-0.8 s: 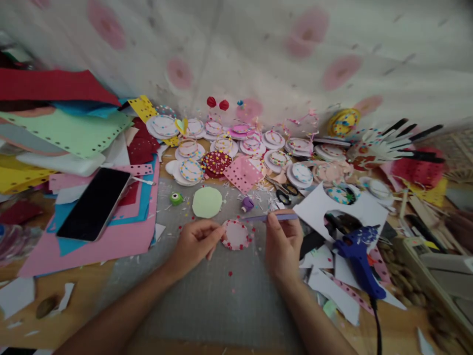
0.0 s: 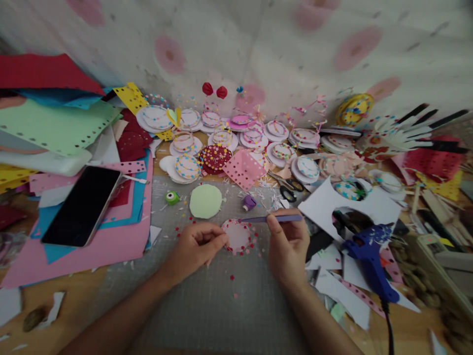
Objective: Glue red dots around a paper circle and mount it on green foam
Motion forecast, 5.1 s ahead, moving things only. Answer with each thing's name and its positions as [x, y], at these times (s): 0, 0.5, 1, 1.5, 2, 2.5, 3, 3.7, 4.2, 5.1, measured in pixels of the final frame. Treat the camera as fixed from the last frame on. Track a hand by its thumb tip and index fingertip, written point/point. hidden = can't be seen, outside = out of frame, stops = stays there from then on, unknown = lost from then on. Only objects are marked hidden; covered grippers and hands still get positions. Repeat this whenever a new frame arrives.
purple tweezers: [275, 219] [279, 223] [274, 226] [272, 226] [284, 206] [287, 202] [285, 201] [225, 300] [203, 260] [208, 262]
paper circle with red dots: [238, 236] [237, 235] [237, 236] [237, 236] [237, 235] [201, 232] [242, 237] stops
left hand: [231, 237]/[226, 245] [231, 236]/[225, 245] [231, 237]/[226, 246] [231, 239]/[224, 249] [227, 235]/[222, 245] [160, 216]/[152, 233] [236, 231]/[236, 243] [171, 289]/[181, 280] [172, 288]/[185, 278] [168, 279]/[179, 270]
right hand: [271, 216]/[272, 218] [275, 223]/[277, 221] [270, 225]/[271, 225] [266, 225]/[267, 225] [295, 204]/[291, 204] [297, 199]/[294, 199] [296, 199]/[291, 200] [226, 303]/[221, 313] [202, 257]/[195, 267] [205, 264]/[201, 273]

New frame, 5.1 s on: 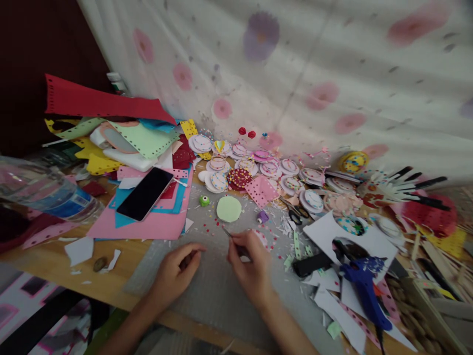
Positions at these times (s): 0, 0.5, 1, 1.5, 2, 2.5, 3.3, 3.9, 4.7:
purple tweezers: [236, 242] [282, 249] [292, 243] [282, 246] [278, 249] [281, 248] [292, 250] [266, 276] [203, 278]
blue hot glue gun: [363, 285] [363, 285] [363, 285] [363, 285] [363, 285] [363, 285] [363, 285] [363, 285] [361, 275]
small red dot: hidden [249, 230] [250, 229] [251, 228] [248, 231] [251, 234] [259, 226] [251, 241] [203, 236]
left hand: [201, 253]/[207, 251] [250, 233]/[253, 240] [246, 229]/[246, 243] [247, 228]/[251, 238] [248, 232]/[256, 239] [251, 235]/[259, 238] [253, 231]/[259, 242] [270, 258]/[258, 291] [214, 257]/[202, 282]
right hand: [233, 243]/[231, 247] [271, 246]/[282, 254] [286, 241]/[294, 245] [276, 246]/[285, 246] [271, 249]/[280, 252] [273, 249]/[283, 253] [285, 250]/[292, 254] [270, 295]/[262, 289] [357, 281]/[383, 281]

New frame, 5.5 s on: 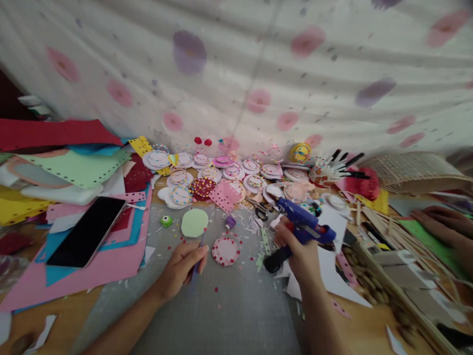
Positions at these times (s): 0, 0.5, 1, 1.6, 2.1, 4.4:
purple tweezers: [197, 262] [202, 262] [204, 268] [205, 269] [206, 268] [221, 274]
blue hot glue gun: [302, 220] [264, 254] [262, 257] [260, 257] [260, 257] [268, 236]
small red dot: [205, 226] [210, 246] [214, 252] [215, 253] [215, 253] [208, 250]
left hand: [207, 244]/[199, 271] [208, 262]/[194, 291] [210, 266]/[194, 292] [212, 268]/[193, 292] [212, 268]/[194, 293] [205, 251]/[212, 288]
right hand: [277, 225]/[280, 229] [248, 258]/[249, 261] [248, 260]/[251, 265] [247, 262]/[253, 266] [247, 262]/[254, 266] [219, 268]/[209, 269]

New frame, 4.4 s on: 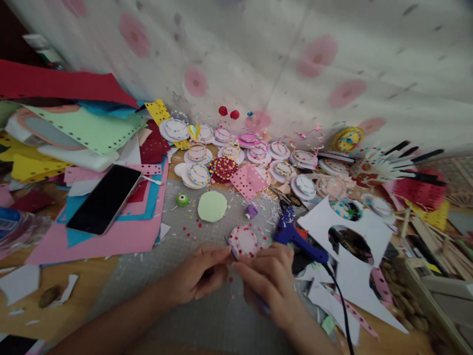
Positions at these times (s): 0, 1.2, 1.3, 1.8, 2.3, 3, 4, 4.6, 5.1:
purple tweezers: [248, 279] [275, 231] [275, 231] [271, 234] [281, 239] [292, 223] [259, 239] [259, 239] [276, 227]
paper circle with red dots: [243, 242] [243, 244] [243, 244] [243, 245] [251, 248] [236, 256] [237, 282] [236, 280] [236, 276]
small red dot: [231, 247] [244, 231] [242, 232] [239, 233] hidden hidden hidden hidden hidden
left hand: [227, 245]/[232, 286] [237, 245]/[242, 261] [237, 246]/[241, 262] [238, 245]/[241, 260] [237, 245]/[239, 260] [232, 245]/[229, 261] [235, 261]/[226, 275] stops
right hand: [245, 271]/[233, 269] [274, 228]/[274, 227] [272, 229]/[273, 228] [268, 232]/[269, 231] [278, 237]/[278, 238] [302, 220]/[293, 221] [259, 229]/[260, 228] [258, 229]/[261, 229] [277, 219]/[277, 219]

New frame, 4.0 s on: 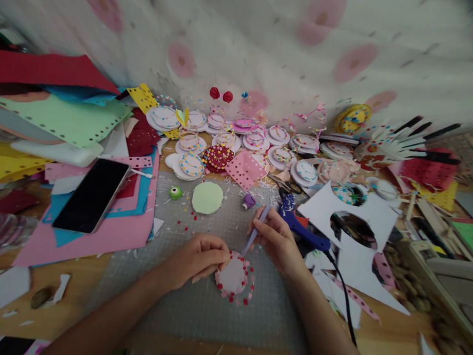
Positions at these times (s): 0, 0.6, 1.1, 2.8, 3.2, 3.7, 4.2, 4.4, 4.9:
purple tweezers: [256, 231] [256, 230] [274, 218] [266, 217] [255, 218] [248, 225] [243, 223] [248, 220] [252, 216]
paper circle with red dots: [234, 275] [233, 273] [233, 269] [223, 247] [226, 252] [228, 251] [227, 249] [228, 254] [225, 262]
left hand: [230, 255]/[221, 270] [231, 253]/[223, 267] [230, 251]/[223, 267] [214, 241]/[207, 247] [215, 241]/[210, 248] [218, 238]/[215, 248] [222, 241]/[217, 251] [222, 257]/[216, 270] [190, 255]/[189, 255]
right hand: [255, 220]/[257, 219] [254, 220]/[257, 220] [274, 208]/[275, 209] [280, 219]/[274, 213] [268, 218]/[263, 213] [256, 221]/[253, 217] [255, 217]/[251, 214] [256, 217]/[254, 215] [252, 222]/[253, 213]

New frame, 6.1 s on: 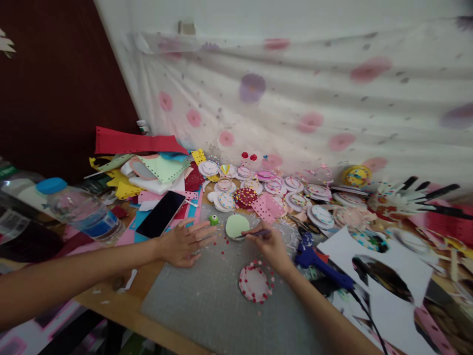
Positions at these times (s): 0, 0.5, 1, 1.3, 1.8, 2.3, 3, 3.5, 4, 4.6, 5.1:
purple tweezers: [253, 234] [293, 230] [296, 237] [299, 241] [296, 240] [282, 242] [284, 244] [287, 244] [287, 243] [303, 252] [271, 284]
left hand: [198, 253]/[215, 240] [232, 233]/[242, 196] [231, 175]/[240, 149] [225, 157]/[235, 133] [248, 221]/[252, 224] [253, 238]/[256, 238] [256, 238]/[258, 241] [258, 238]/[261, 244] [258, 239]/[262, 244] [255, 236]/[260, 245] [271, 264]/[271, 290]
right hand: [247, 234]/[253, 234] [285, 227]/[292, 229] [290, 234]/[295, 237] [295, 238]/[299, 242] [291, 237]/[295, 242] [276, 240]/[284, 245] [279, 240]/[289, 245] [281, 241]/[290, 245] [281, 241]/[291, 246] [294, 250]/[301, 254] unknown

